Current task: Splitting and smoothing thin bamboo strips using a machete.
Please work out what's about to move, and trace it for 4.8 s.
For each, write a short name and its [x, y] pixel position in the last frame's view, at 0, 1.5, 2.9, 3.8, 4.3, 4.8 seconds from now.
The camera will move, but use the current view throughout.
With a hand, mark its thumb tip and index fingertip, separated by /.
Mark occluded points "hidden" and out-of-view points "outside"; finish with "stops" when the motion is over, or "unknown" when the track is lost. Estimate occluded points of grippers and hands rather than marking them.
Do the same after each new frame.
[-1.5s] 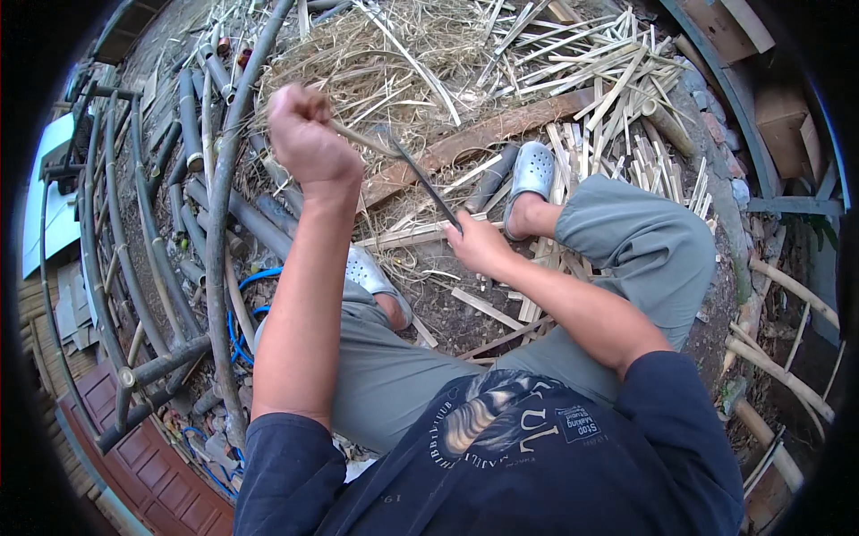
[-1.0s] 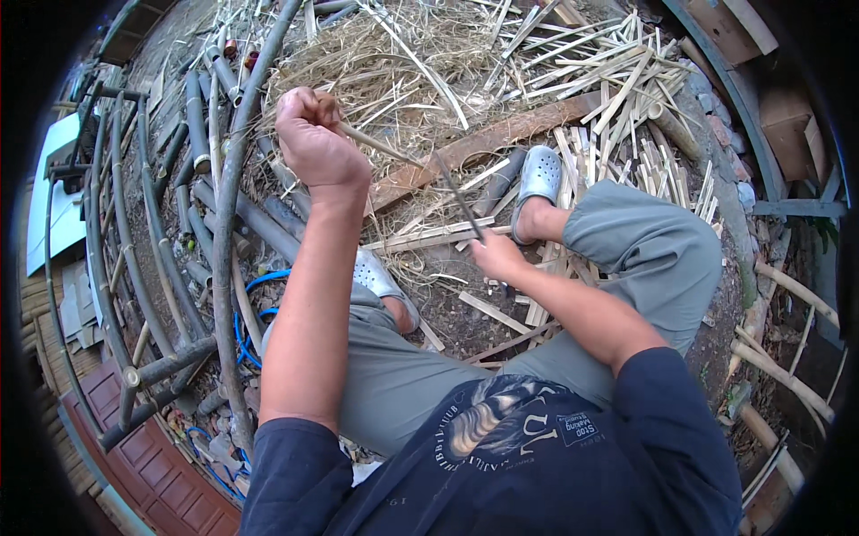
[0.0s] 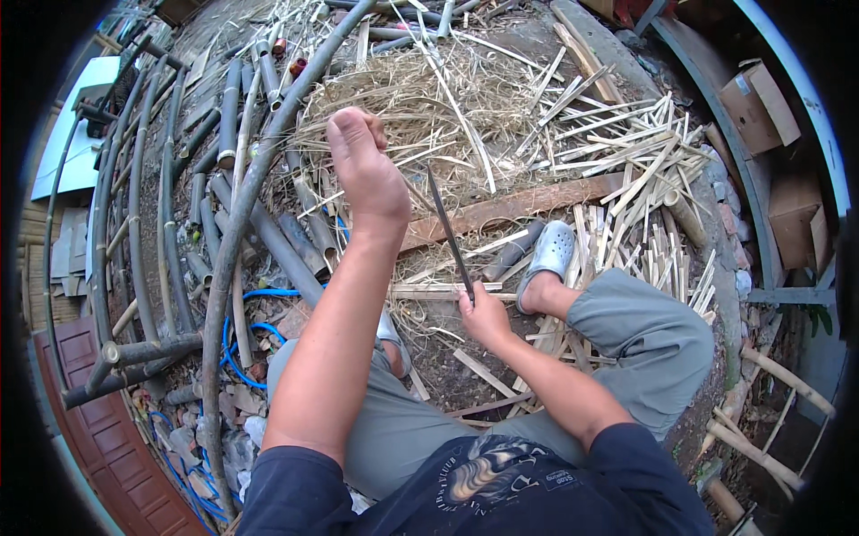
dark-bladed machete: [450, 234] [485, 240] [278, 166] [514, 232] [522, 230] [552, 255]
thin pale bamboo strip: [408, 186] [449, 203] [416, 224] [440, 215] [454, 243] [493, 221]
left hand: [341, 108]/[371, 125] [533, 129]/[520, 140] [527, 257]/[491, 228] [473, 272]/[470, 262] [418, 294]/[430, 302] [474, 245]/[480, 267]
right hand: [459, 290]/[472, 290] [505, 274]/[507, 274] [323, 168]/[321, 150] [542, 282]/[548, 267] [526, 275]/[530, 275] [543, 308]/[547, 304]

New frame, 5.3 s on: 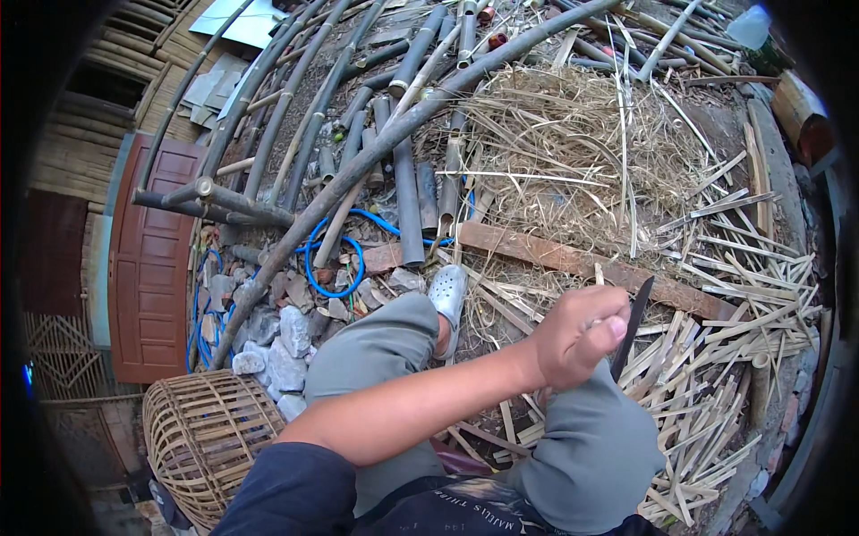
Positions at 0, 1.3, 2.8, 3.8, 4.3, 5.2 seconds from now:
dark-bladed machete: [631, 332] [649, 320] [656, 305] [595, 289] [598, 282] [594, 280]
thin pale bamboo strip: [599, 295] [628, 265] [590, 266] [620, 263] [618, 269] [624, 295]
left hand: [618, 324]/[604, 329] [630, 291]/[613, 305] [576, 310]/[567, 324] [567, 226]/[547, 253] [561, 247]/[541, 265] [596, 348]/[559, 330]
right hand: [595, 372]/[601, 368] [589, 407]/[597, 399] [629, 350]/[635, 346] [597, 339]/[606, 336] stops

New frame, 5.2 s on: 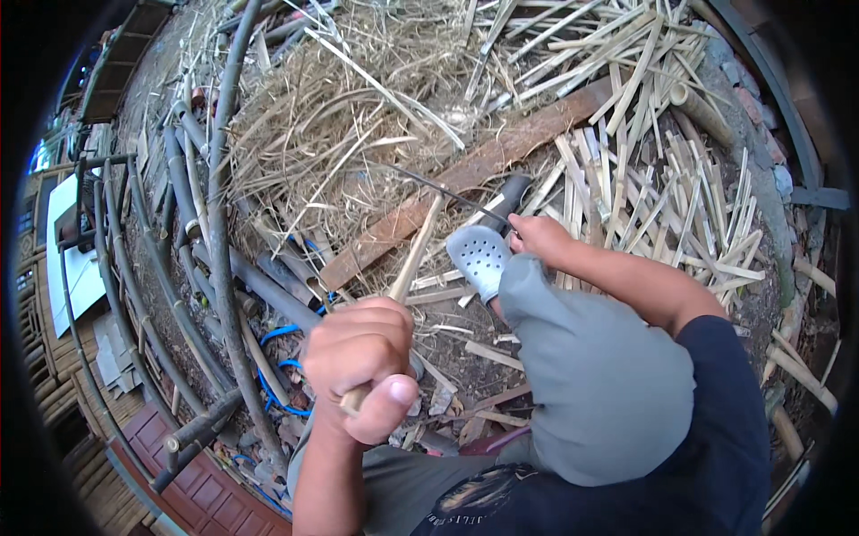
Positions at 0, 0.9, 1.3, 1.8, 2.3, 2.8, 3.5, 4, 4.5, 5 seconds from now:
dark-bladed machete: [456, 198] [474, 199] [460, 214] [463, 199] [460, 204] [464, 195] [490, 198] [469, 206] [488, 166] [492, 200]
thin pale bamboo strip: [408, 273] [396, 271] [405, 272] [443, 283] [438, 295] [452, 307] [369, 269] [370, 276] [382, 284] [400, 274]
left hand: [410, 384]/[379, 380] [395, 374]/[378, 370] [401, 391]/[399, 369] [463, 420]/[471, 404] [460, 428]/[468, 415] [487, 449]/[497, 422] [363, 383]/[358, 367] [369, 387]/[364, 371] [398, 393]/[394, 385] [421, 389]/[419, 381]
right hand: [510, 235]/[514, 226] [523, 234]/[529, 226] [512, 241]/[516, 233] [520, 237]/[522, 229] [526, 233]/[529, 226] [532, 214]/[535, 207] [546, 234]/[548, 228] [544, 236]/[548, 230] [553, 219]/[557, 214] [546, 234]/[554, 228]

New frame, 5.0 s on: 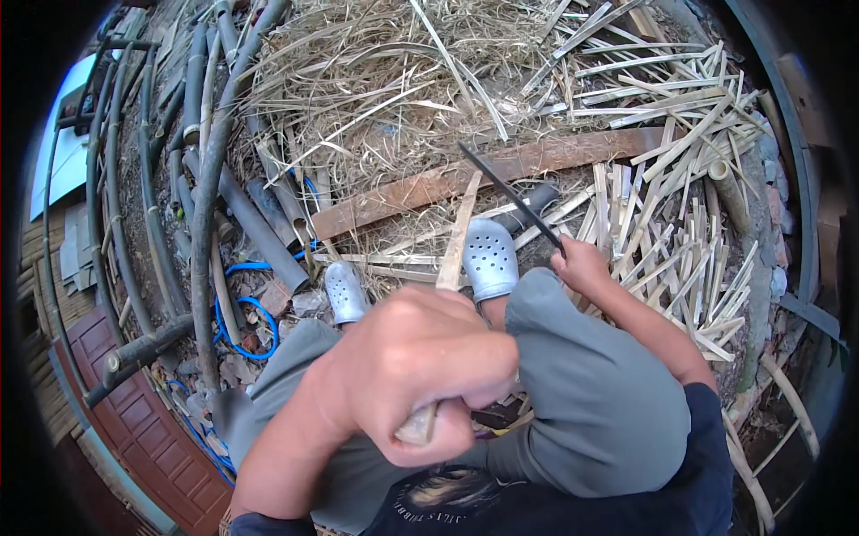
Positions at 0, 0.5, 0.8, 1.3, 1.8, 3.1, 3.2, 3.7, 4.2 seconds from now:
dark-bladed machete: [514, 198] [505, 195] [502, 195] [494, 189] [494, 172] [451, 188] [466, 182] [465, 183] [485, 179]
thin pale bamboo strip: [452, 260] [466, 280] [489, 302] [488, 301] [482, 296] [447, 277] [453, 277] [448, 269] [451, 264]
left hand: [439, 395]/[447, 390] [479, 420]/[488, 412] [511, 456]/[520, 434] [505, 461]/[509, 446] [516, 447]/[517, 440] [412, 383]/[390, 371] [413, 384]/[392, 370] [397, 370]/[373, 359] [390, 373]/[366, 360]
right hand: [556, 251]/[564, 247] [542, 249]/[547, 245] [547, 255]/[550, 248] [549, 216]/[553, 205] [543, 229]/[548, 223] [514, 247]/[520, 237] [515, 243]/[521, 235] [518, 242]/[522, 234] [527, 238]/[533, 233]

